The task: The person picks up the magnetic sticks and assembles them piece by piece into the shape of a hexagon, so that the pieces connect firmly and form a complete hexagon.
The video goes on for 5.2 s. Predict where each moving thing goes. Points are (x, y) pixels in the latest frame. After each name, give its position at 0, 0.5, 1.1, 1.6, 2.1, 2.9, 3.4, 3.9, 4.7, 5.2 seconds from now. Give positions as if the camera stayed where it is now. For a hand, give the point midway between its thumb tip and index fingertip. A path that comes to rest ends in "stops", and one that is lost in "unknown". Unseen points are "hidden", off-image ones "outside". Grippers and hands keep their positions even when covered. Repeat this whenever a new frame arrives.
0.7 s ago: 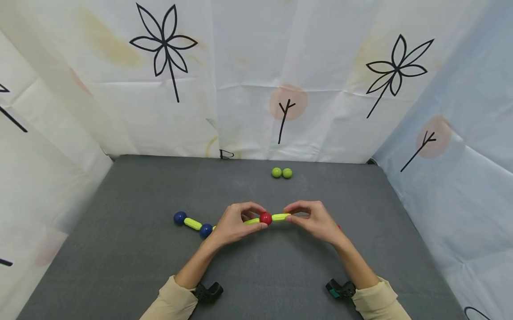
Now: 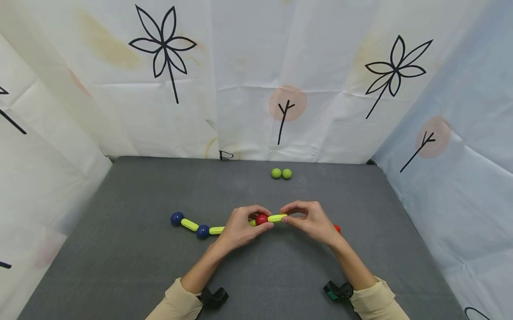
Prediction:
green magnetic ball: (276, 173) (276, 173) (275, 173) (277, 178) (281, 181) (294, 214) (292, 213) (293, 212) (294, 220) (295, 220)
left hand: (271, 222) (271, 221) (271, 221) (271, 221) (271, 221) (271, 221) (270, 217) (269, 211) (206, 226) (209, 236)
right hand: (280, 218) (281, 202) (274, 171) (274, 178) (278, 181) (293, 216) (289, 215) (286, 215) (286, 222) (288, 223)

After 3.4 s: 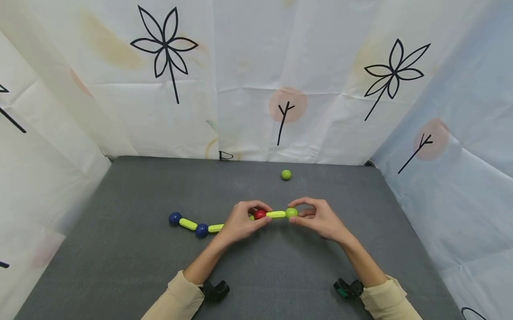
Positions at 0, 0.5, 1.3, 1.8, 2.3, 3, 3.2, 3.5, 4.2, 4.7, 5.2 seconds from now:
magnetic chain of blue and red balls and yellow-green sticks: (216, 228) (216, 226) (220, 226) (223, 232) (229, 242) (235, 243) (237, 241) (236, 241) (232, 240) (231, 233) (231, 232)
left hand: (270, 218) (269, 212) (205, 226) (208, 236) (213, 251) (227, 267) (232, 266) (239, 241) (248, 219) (243, 211) (265, 203)

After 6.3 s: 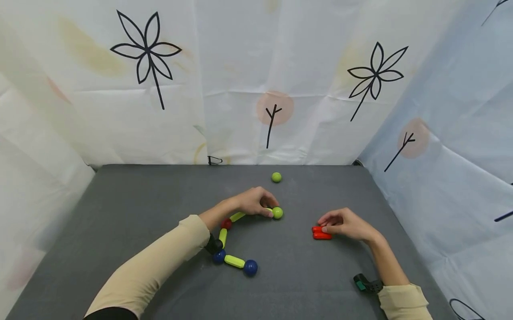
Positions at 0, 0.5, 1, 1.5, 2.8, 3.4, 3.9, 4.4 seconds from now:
green magnetic ball: (277, 177) (277, 177) (277, 177) (277, 177) (277, 177) (276, 177) (276, 179) (294, 179)
red magnetic stick: (321, 229) (319, 225) (299, 215) (288, 212) stops
right hand: (321, 229) (319, 226) (301, 217) (290, 213) (293, 189) (278, 175) (275, 180) (294, 182)

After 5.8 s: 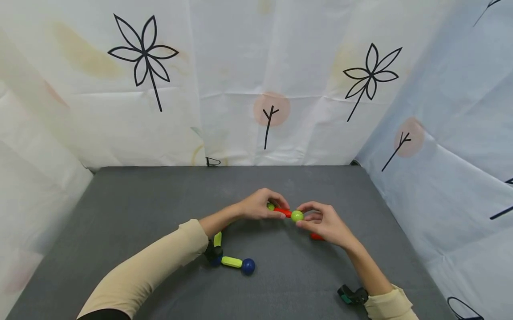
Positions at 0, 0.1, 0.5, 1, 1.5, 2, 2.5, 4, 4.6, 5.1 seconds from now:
magnetic chain of blue and red balls and yellow-green sticks: (218, 239) (218, 239) (219, 241) (219, 241) (218, 242) (218, 242) (218, 242) (214, 244) (208, 236) (208, 241)
yellow-green magnetic stick: hidden hidden hidden hidden hidden hidden hidden (249, 211) (235, 209) (223, 208)
green magnetic ball: (271, 206) (272, 207) hidden hidden hidden hidden hidden (261, 217) (249, 214) (237, 209)
green magnetic ball: (297, 216) (297, 216) (295, 216) (295, 218) (294, 222) (293, 222) (292, 222) (283, 236) (269, 233) (258, 226)
red magnetic stick: (283, 212) (283, 212) (282, 212) (283, 215) (283, 216) (282, 217) (281, 216) (272, 227) (258, 224) (248, 217)
red magnetic stick: (317, 236) (317, 236) (317, 236) (317, 236) (321, 237) (312, 233) (301, 233) (290, 255) (275, 252) (264, 243)
left hand: (286, 216) (288, 217) (293, 218) (291, 220) (291, 223) (291, 224) (291, 224) (255, 244) (246, 265) (253, 262)
right hand: (297, 220) (297, 220) (298, 219) (310, 225) (318, 238) (311, 234) (301, 233) (283, 239) (268, 234) (259, 226)

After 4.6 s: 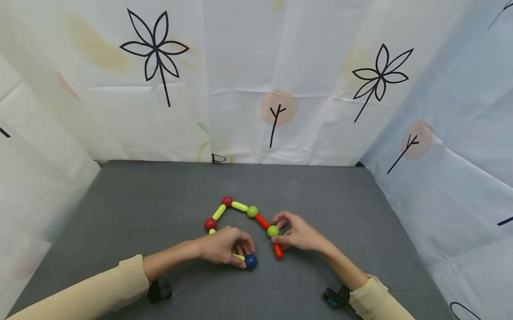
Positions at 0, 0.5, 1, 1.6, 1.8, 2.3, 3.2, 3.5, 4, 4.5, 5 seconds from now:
magnetic chain of blue and red balls and yellow-green sticks: (212, 231) (211, 237) (205, 219) (216, 245) (215, 243) (222, 242) (234, 240) (235, 239) (238, 235) stops
yellow-green magnetic stick: (240, 206) (227, 205) (222, 203) (219, 203) (220, 203) (229, 204) (250, 203) (254, 204) (261, 202) stops
green magnetic ball: (252, 212) (241, 206) (236, 204) (233, 203) (234, 203) (242, 204) (263, 202) (266, 203) (274, 203) stops
green magnetic ball: (273, 231) (262, 223) (256, 222) (252, 222) (252, 221) (262, 223) (282, 221) (284, 226) (289, 225) stops
red magnetic stick: (262, 221) (252, 214) (246, 213) (242, 212) (243, 211) (251, 214) (272, 212) (274, 210) (282, 217) (281, 214) (280, 211)
red magnetic stick: (278, 250) (268, 240) (261, 238) (255, 238) (256, 237) (264, 240) (280, 237) (281, 240) (285, 240) (284, 239) (281, 234)
left hand: (249, 262) (256, 259) (243, 248) (234, 256) (232, 248) (220, 211) (238, 213) (243, 211) (247, 208) (243, 222) (243, 221)
right hand: (272, 232) (262, 223) (256, 225) (250, 226) (250, 227) (259, 228) (273, 215) (262, 205) (268, 204) (278, 226) (277, 220)

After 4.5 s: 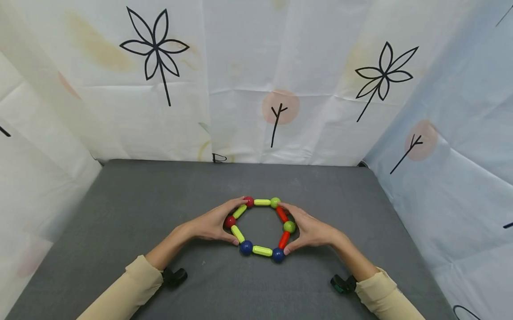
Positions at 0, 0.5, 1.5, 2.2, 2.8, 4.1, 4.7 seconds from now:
green magnetic ball: (289, 227) (289, 223) hidden (290, 224) (290, 222) (286, 217) (286, 217)
red magnetic stick: (282, 214) (280, 211) (280, 209) (282, 213) (283, 211) (276, 203) (277, 205)
red magnetic stick: (285, 240) (281, 235) (285, 236) (286, 236) (286, 234) (281, 228) (280, 228)
left hand: (243, 222) (243, 222) (257, 245) (253, 227) (248, 216) (237, 200) (230, 206)
right hand: (279, 227) (278, 221) (282, 241) (277, 232) (277, 227) (273, 201) (279, 206)

